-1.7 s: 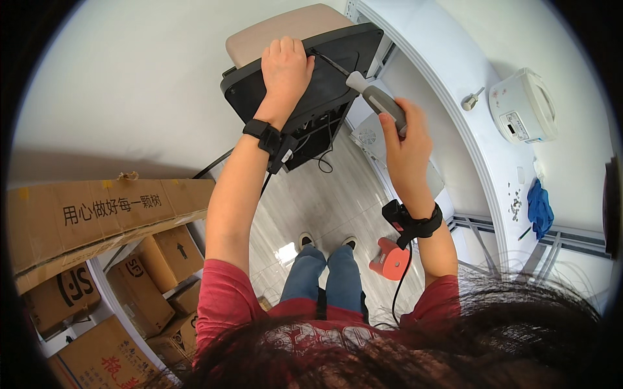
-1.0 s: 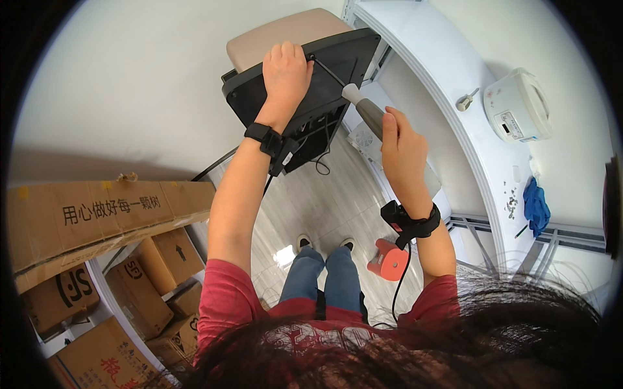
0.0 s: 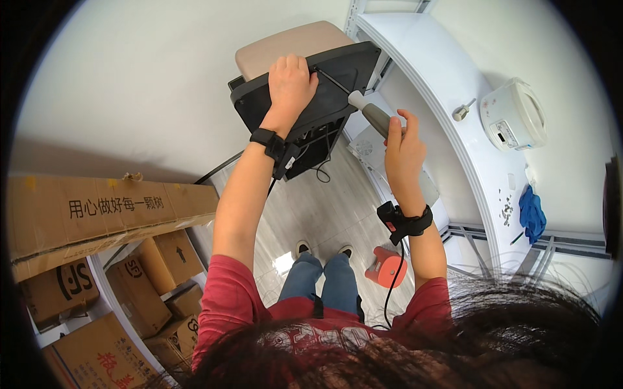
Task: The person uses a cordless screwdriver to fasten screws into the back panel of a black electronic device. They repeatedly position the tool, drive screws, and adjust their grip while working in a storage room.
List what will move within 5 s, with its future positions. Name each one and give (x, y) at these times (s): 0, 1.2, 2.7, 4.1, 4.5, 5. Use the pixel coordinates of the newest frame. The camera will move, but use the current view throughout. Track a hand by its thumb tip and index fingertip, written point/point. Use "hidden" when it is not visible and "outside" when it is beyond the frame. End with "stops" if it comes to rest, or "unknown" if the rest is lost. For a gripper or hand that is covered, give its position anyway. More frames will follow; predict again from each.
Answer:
gray and white screwdriver: (367, 108) (348, 100) (348, 97) (345, 97) (346, 94) (342, 92)
left hand: (313, 73)/(302, 69) (313, 67)/(298, 62) (352, 113)/(363, 98) (342, 115)/(357, 94) (347, 109)/(358, 90) (305, 67)/(299, 44)
right hand: (391, 119)/(396, 114) (348, 120)/(375, 126) (356, 127)/(374, 110) (348, 132)/(368, 111) (354, 123)/(362, 101) (353, 126)/(360, 100)

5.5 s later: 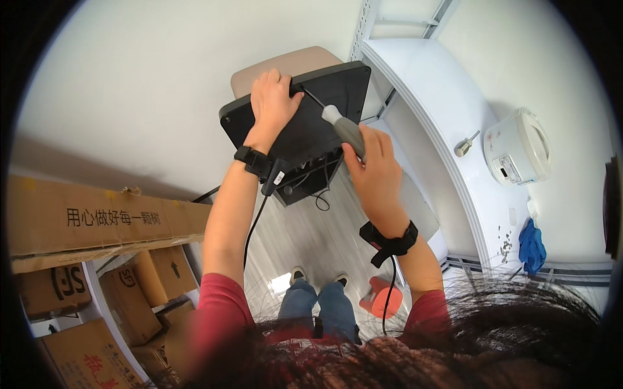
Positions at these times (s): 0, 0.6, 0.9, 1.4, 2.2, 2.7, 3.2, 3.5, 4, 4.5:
gray and white screwdriver: (339, 123) (336, 125) (336, 124) (340, 121) (343, 126) (341, 127) (349, 129) (353, 133) stops
left hand: (298, 94)/(289, 83) (299, 95)/(289, 86) (298, 92)/(290, 84) (301, 93)/(292, 91) (306, 101)/(296, 93) (305, 99)/(295, 93) (307, 99)/(296, 93) stops
right hand: (343, 147)/(359, 132) (342, 152)/(354, 133) (339, 141)/(360, 136) (345, 147)/(365, 129) (375, 159)/(361, 130) (344, 153)/(364, 137) (365, 139)/(377, 155) (368, 147)/(383, 153) (368, 160)/(384, 145) (367, 153)/(385, 159)

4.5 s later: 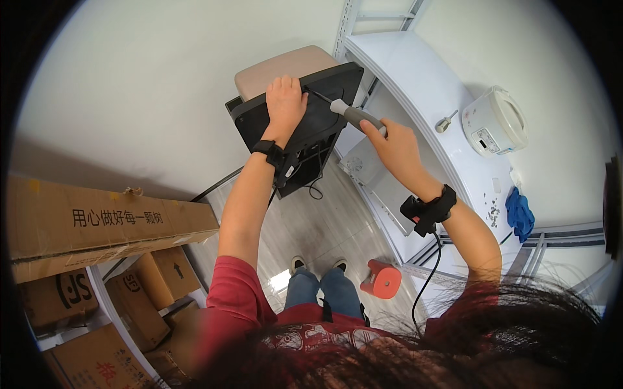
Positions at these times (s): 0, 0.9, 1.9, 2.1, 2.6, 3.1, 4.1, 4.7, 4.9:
gray and white screwdriver: (349, 112) (351, 112) (352, 113) (360, 110) (368, 114) (379, 134) (392, 146) stops
right hand: (361, 129)/(376, 134) (368, 119)/(376, 124) (374, 110)/(378, 140) (389, 107)/(387, 142) (390, 119)/(383, 134) (394, 142)/(393, 142) (405, 155)/(408, 149) stops

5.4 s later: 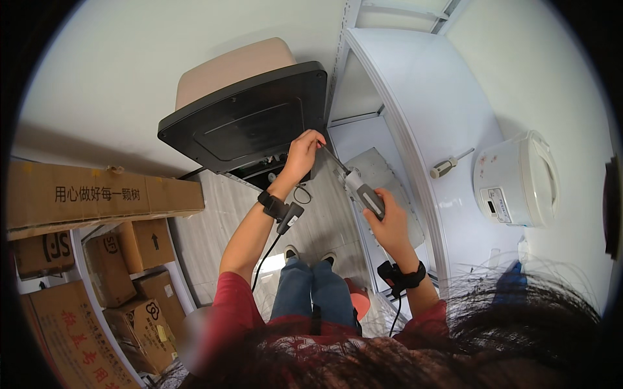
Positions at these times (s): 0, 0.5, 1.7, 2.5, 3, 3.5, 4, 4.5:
gray and white screwdriver: (360, 188) (373, 164) (355, 140) (351, 136) (353, 113) (336, 116) (339, 122) (344, 117)
left hand: (316, 137)/(323, 140) (324, 100)/(316, 71) (307, 81)/(296, 68) (310, 79)/(297, 71) (312, 78)/(299, 69) (315, 79)/(302, 71) stops
right hand: (367, 210)/(376, 191) (376, 189)/(388, 171) (356, 166)/(371, 149) (349, 165)/(369, 146) (359, 145)/(372, 125) (334, 147)/(356, 132) (344, 154)/(351, 132) (343, 145)/(366, 127)

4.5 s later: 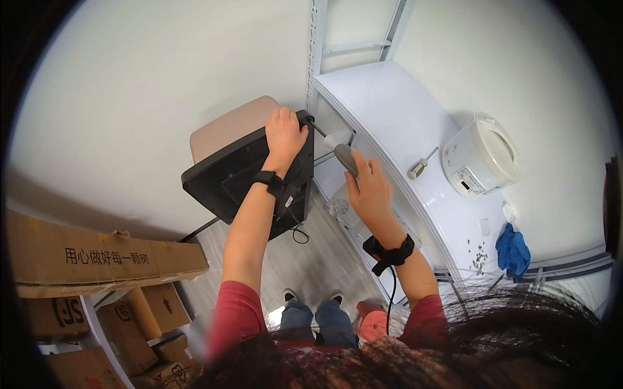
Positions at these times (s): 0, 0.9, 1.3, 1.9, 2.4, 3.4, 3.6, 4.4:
gray and white screwdriver: (339, 149) (343, 150) (341, 151) (347, 149) (339, 158) (344, 158) (350, 155) (349, 151)
right hand: (343, 169)/(356, 152) (358, 176)/(364, 155) (349, 173)/(357, 153) (353, 160)/(371, 146) (352, 184)/(351, 165) (350, 188)/(362, 169) (361, 172)/(374, 158) (359, 169)/(369, 149)

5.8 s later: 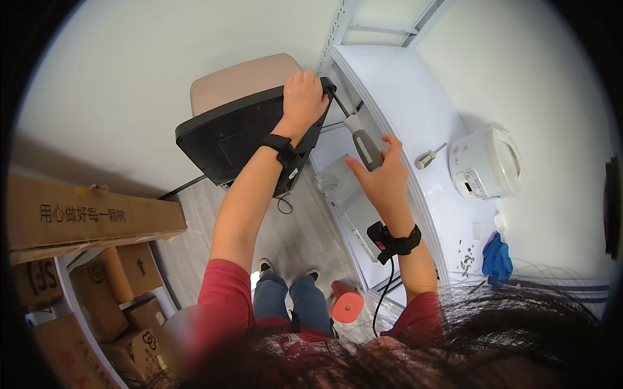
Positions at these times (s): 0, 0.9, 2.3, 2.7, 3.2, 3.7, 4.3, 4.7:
right hand: (355, 157)/(378, 140) (382, 139)/(393, 164) (361, 155)/(384, 144) (359, 157)/(387, 146) (365, 157)/(382, 142) (362, 158)/(384, 145) (363, 156)/(381, 138) (357, 160)/(378, 143)

